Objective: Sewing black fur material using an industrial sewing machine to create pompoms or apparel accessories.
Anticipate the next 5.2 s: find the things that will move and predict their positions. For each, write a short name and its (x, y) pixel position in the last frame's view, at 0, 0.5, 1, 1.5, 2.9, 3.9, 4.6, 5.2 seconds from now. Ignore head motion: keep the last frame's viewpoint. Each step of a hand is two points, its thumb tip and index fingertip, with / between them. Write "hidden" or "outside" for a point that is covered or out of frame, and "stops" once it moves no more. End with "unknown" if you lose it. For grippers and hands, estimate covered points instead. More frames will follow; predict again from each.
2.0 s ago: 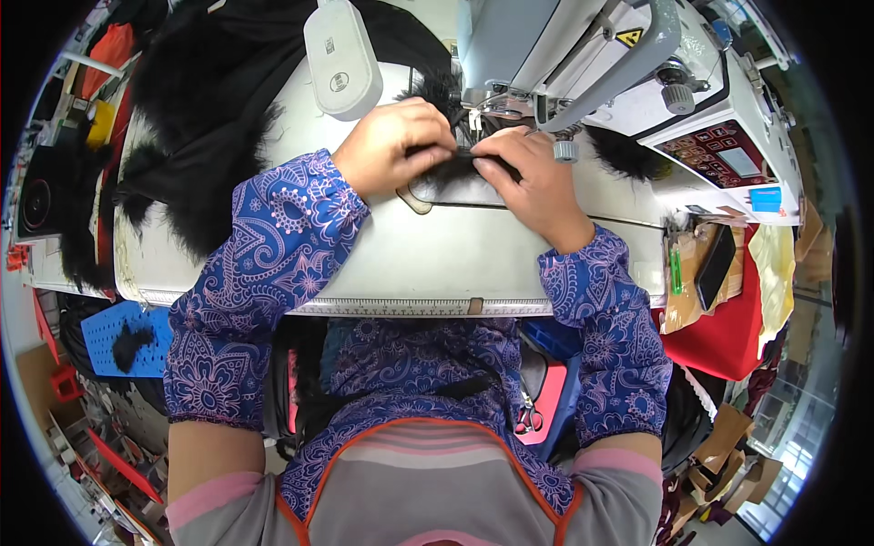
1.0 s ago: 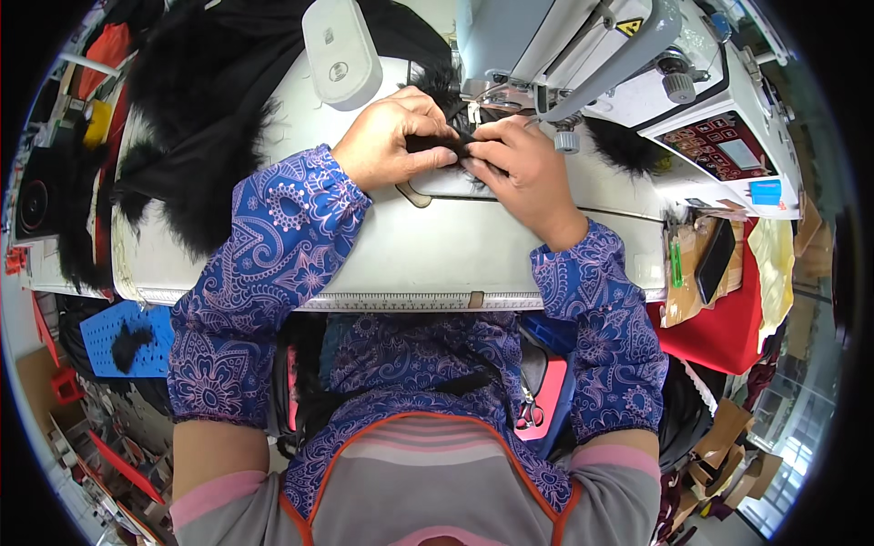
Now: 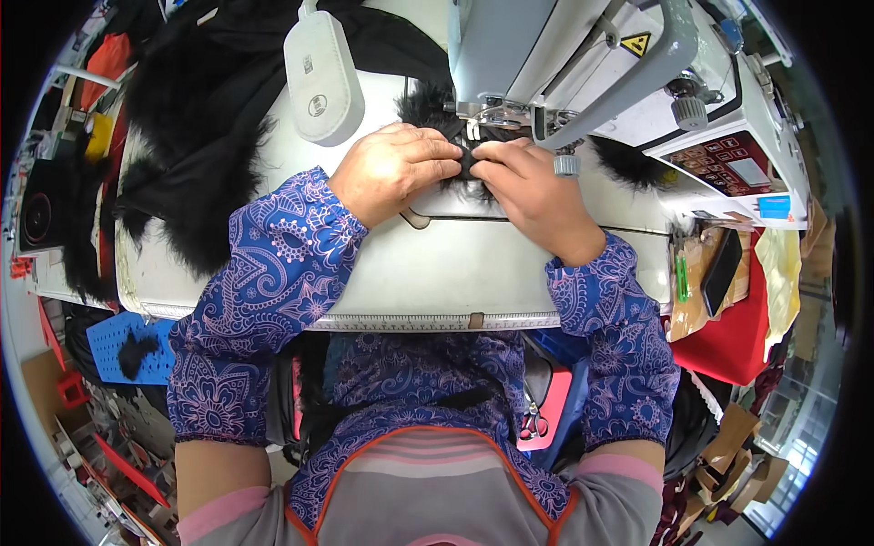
left hand: (426, 177)/(454, 163) (426, 163)/(455, 146) (435, 167)/(457, 145) (436, 164)/(457, 139) (437, 152)/(454, 128) (437, 171)/(453, 158) (438, 165)/(452, 151) (427, 179)/(453, 167)
right hand: (490, 183)/(481, 170) (487, 184)/(476, 169) (490, 181)/(480, 161) (499, 176)/(487, 154) (499, 168)/(491, 143) (502, 176)/(489, 164) (495, 171)/(480, 161) (505, 180)/(487, 169)

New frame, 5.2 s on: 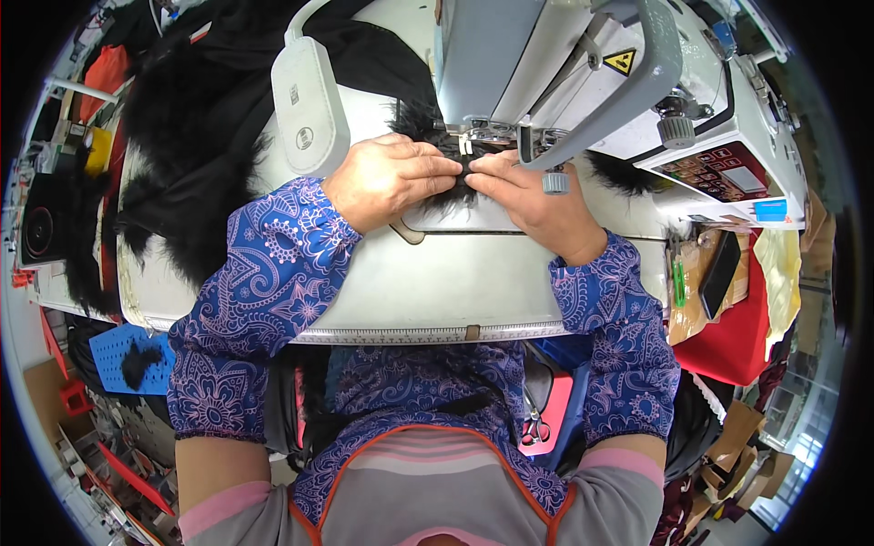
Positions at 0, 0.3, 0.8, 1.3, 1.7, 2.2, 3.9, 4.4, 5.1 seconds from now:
left hand: (421, 192)/(447, 180) (417, 178)/(444, 166) (421, 178)/(446, 155) (421, 172)/(446, 150) (429, 181)/(448, 169) (435, 192)/(450, 176) (435, 190)/(445, 180) (429, 193)/(440, 174) (436, 193)/(450, 177)
right hand: (499, 191)/(481, 181) (501, 180)/(482, 172) (511, 166)/(488, 160) (508, 158)/(486, 150) (490, 187)/(484, 168) (487, 193)/(485, 179) (479, 201)/(471, 180) (475, 195)/(471, 175) (475, 202)/(470, 187)

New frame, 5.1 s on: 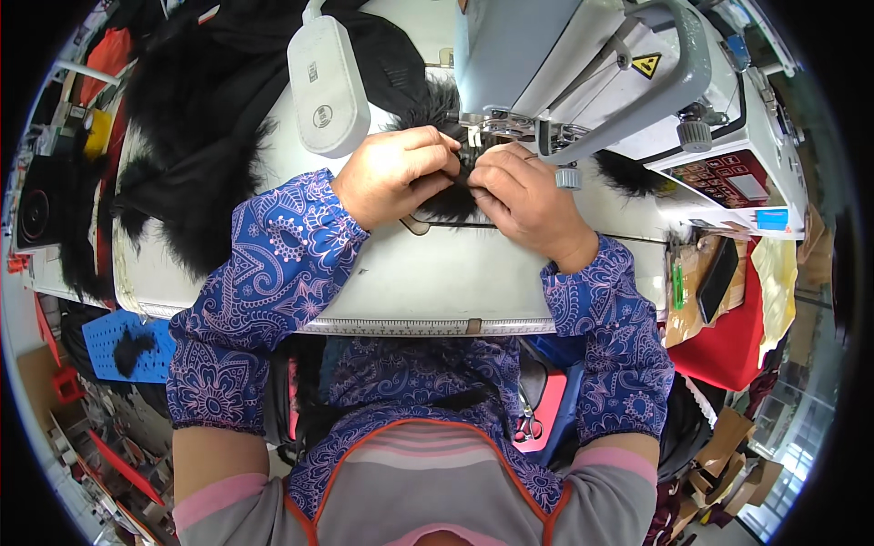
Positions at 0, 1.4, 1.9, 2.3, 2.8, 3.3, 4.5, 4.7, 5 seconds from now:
left hand: (441, 185)/(456, 169) (419, 191)/(443, 183) (421, 201)/(445, 180) (432, 195)/(458, 173) (434, 181)/(453, 155) (437, 182)/(461, 142) (435, 183)/(450, 173) (440, 181)/(454, 163) (445, 181)/(456, 164)
right hand: (479, 196)/(476, 181) (494, 196)/(482, 184) (495, 200)/(478, 182) (506, 185)/(485, 170) (507, 163)/(486, 150) (512, 160)/(486, 148) (490, 187)/(483, 171) stops

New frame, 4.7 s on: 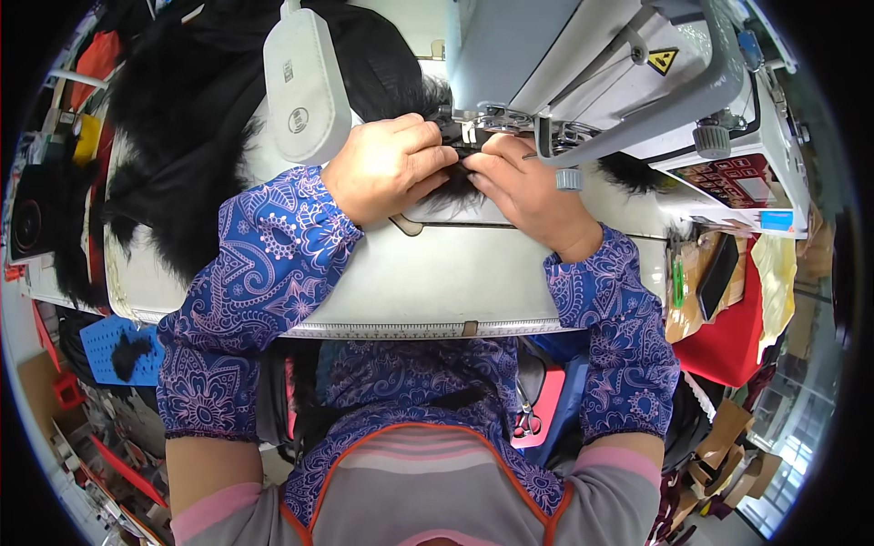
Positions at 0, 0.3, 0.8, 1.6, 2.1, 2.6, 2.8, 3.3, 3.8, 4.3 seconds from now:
left hand: (435, 178)/(449, 160) (440, 178)/(451, 161) (436, 178)/(448, 162) (415, 175)/(439, 161) (418, 190)/(448, 173) (427, 170)/(454, 154) (429, 171)/(455, 151) (429, 164)/(462, 141) (420, 158)/(437, 145) (423, 175)/(439, 160)
right hand: (481, 187)/(475, 167) (479, 183)/(475, 162) (482, 189)/(474, 174) (492, 187)/(486, 170) (490, 200)/(483, 180) (499, 181)/(491, 159) (502, 175)/(493, 154) (502, 169)/(493, 146) (506, 171)/(498, 149) (495, 183)/(491, 169)

